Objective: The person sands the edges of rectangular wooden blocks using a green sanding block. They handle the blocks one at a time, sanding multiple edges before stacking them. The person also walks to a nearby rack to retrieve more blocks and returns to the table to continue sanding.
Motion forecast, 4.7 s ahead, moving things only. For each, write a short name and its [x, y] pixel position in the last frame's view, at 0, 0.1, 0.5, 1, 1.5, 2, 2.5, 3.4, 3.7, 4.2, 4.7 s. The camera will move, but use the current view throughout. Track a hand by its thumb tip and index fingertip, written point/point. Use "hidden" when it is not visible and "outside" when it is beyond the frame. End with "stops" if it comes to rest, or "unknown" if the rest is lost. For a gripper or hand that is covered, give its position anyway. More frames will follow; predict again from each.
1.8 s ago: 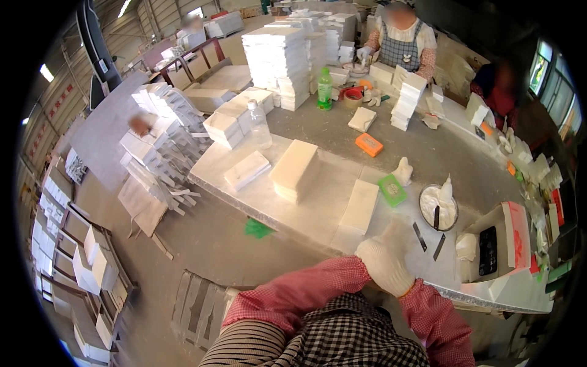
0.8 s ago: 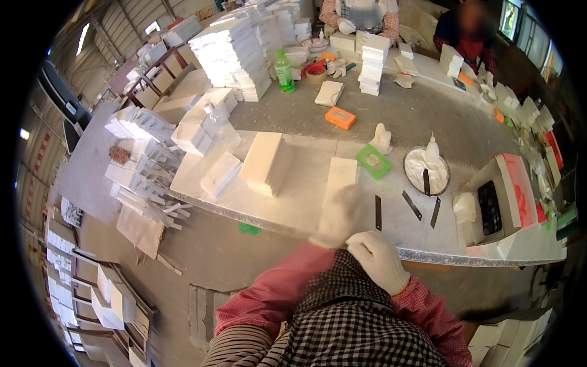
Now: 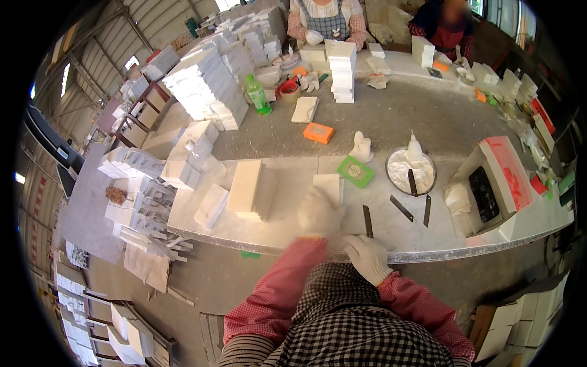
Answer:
white rectangular tile: [326, 195] [324, 194] [323, 216] [328, 237] [341, 233] [342, 230] [329, 230] [242, 178] [242, 182] stops
left hand: [341, 206]/[316, 196] [338, 203]/[316, 196] [328, 226]/[308, 201] [338, 258]/[315, 222] [334, 243]/[317, 217] [307, 231]/[329, 233] [315, 235]/[327, 237] [224, 177]/[235, 179] [230, 184]/[233, 192] [254, 188]/[228, 163] [253, 184]/[232, 164]
right hand: [349, 246]/[347, 239] [349, 246]/[348, 238] [343, 227]/[346, 208] [353, 206]/[349, 198] [358, 225]/[351, 219] [363, 213]/[349, 211] [343, 228]/[335, 226] [329, 265]/[328, 258] stops

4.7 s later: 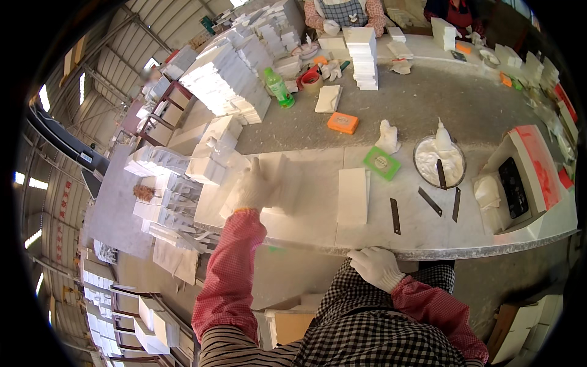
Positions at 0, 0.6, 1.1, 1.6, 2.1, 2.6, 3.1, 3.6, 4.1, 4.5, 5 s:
white rectangular tile: [352, 195] [353, 189] [349, 194] [366, 215] [369, 221] [384, 224] [379, 232] [382, 228] [375, 233] [373, 237] [364, 226]
left hand: [276, 178]/[254, 159] [372, 204]/[343, 192] [360, 209]/[336, 186] [373, 243]/[351, 207] [371, 244]/[352, 209] [333, 218]/[342, 215] [366, 230]/[372, 231] [363, 245]/[372, 249] [365, 223]/[374, 231] [371, 227]/[376, 228] [356, 220]/[364, 223]
right hand: [353, 262]/[353, 256] [358, 263]/[357, 259] [374, 236]/[372, 226] [360, 223]/[365, 201] [388, 211]/[383, 204] [406, 201]/[396, 198] [401, 202]/[385, 201] [402, 200]/[387, 200] [394, 202]/[376, 206] [386, 212]/[375, 213] [369, 227]/[374, 212]

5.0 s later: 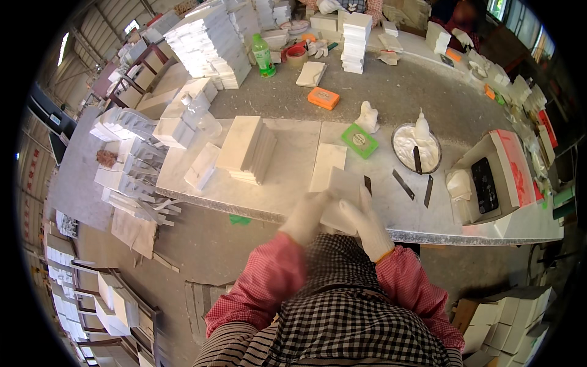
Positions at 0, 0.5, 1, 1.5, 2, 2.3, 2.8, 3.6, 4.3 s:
white rectangular tile: [342, 198] [336, 192] [328, 183] [322, 181] [331, 192] [335, 221] [350, 172] [313, 174] [324, 180]
left hand: [332, 193]/[338, 197] [326, 187]/[337, 190] [317, 183]/[328, 184] [307, 181]/[318, 182] [320, 194]/[327, 194] [327, 220]/[321, 214] [323, 172]/[314, 164] [319, 184]/[303, 164] [332, 189]/[314, 174]
right hand: [345, 201]/[349, 188] [323, 222]/[343, 182] [342, 224]/[364, 184] [349, 215]/[351, 192] [347, 206]/[337, 196] [367, 201]/[359, 188] [364, 189]/[366, 184] [361, 156]/[361, 128] [356, 162]/[364, 135]

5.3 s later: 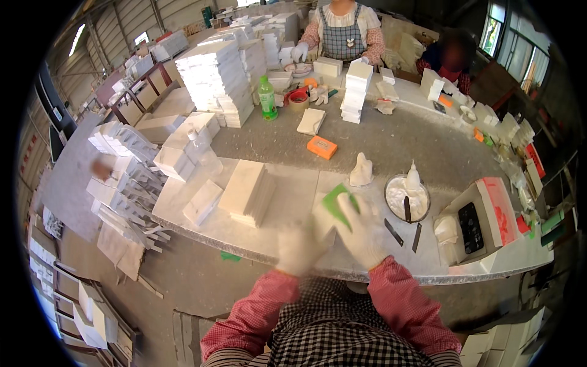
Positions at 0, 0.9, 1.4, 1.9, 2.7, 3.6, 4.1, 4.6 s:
white rectangular tile: [319, 226] [316, 228] [316, 229] [313, 226] [312, 229] [242, 181] stops
green sanding block: [340, 206] [341, 204] [358, 196] [363, 198] [367, 211] stops
left hand: [328, 239]/[312, 217] [325, 243]/[310, 220] [319, 244]/[306, 220] [313, 244]/[301, 214] [317, 247]/[300, 214] [257, 186]/[234, 177] [297, 234]/[300, 220] [311, 241]/[311, 230]
right hand: [339, 222]/[344, 197] [338, 221]/[343, 196] [352, 213]/[360, 190] [357, 212]/[366, 190] [338, 216]/[360, 189] [342, 246]/[341, 235] [344, 240]/[343, 233] [335, 232]/[337, 231]

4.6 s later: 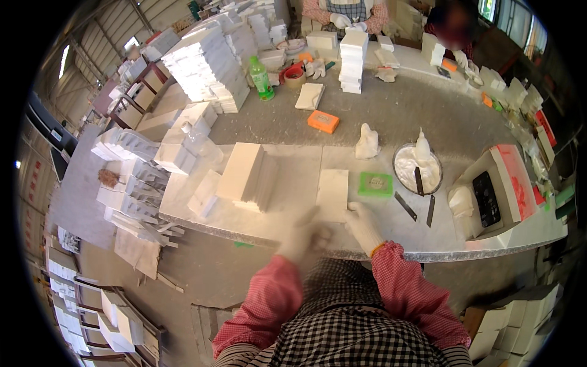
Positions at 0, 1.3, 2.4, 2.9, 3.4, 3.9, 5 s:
white rectangular tile: [333, 195] [299, 229] [315, 230] [309, 224] [313, 222] [314, 221] [239, 169]
left hand: [318, 222]/[318, 210] [295, 220]/[313, 221] [306, 220]/[314, 222] [290, 215]/[309, 210] [294, 214]/[312, 211] [304, 219]/[317, 215] [228, 161]/[223, 158]
right hand: [344, 210]/[345, 208] [314, 256]/[320, 238] [347, 212]/[341, 216] [335, 233]/[324, 235] [338, 230]/[326, 230] [341, 226]/[329, 230] [338, 238]/[331, 237]

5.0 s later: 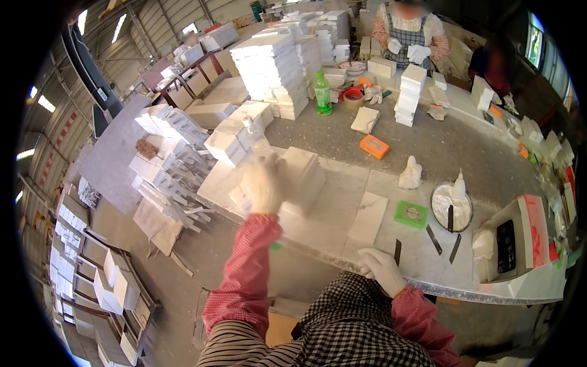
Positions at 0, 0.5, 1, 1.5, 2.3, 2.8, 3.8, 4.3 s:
white tile with grey veins: [369, 217] [369, 217] [360, 226] [363, 228] [374, 246] [375, 244] [354, 248] [362, 241]
left hand: [282, 162]/[277, 159] [357, 230]/[351, 225] [357, 224]/[357, 224] [356, 233]/[361, 227] [356, 257]/[361, 245] [360, 243]/[364, 233] [335, 200]/[347, 209] [345, 219]/[360, 222]
right hand: [367, 256]/[360, 254] [377, 243]/[377, 233] [386, 238]/[384, 230] [373, 242]/[373, 233] [388, 226]/[395, 204] [388, 233]/[398, 213] [370, 267]/[361, 275] [366, 264]/[376, 258]

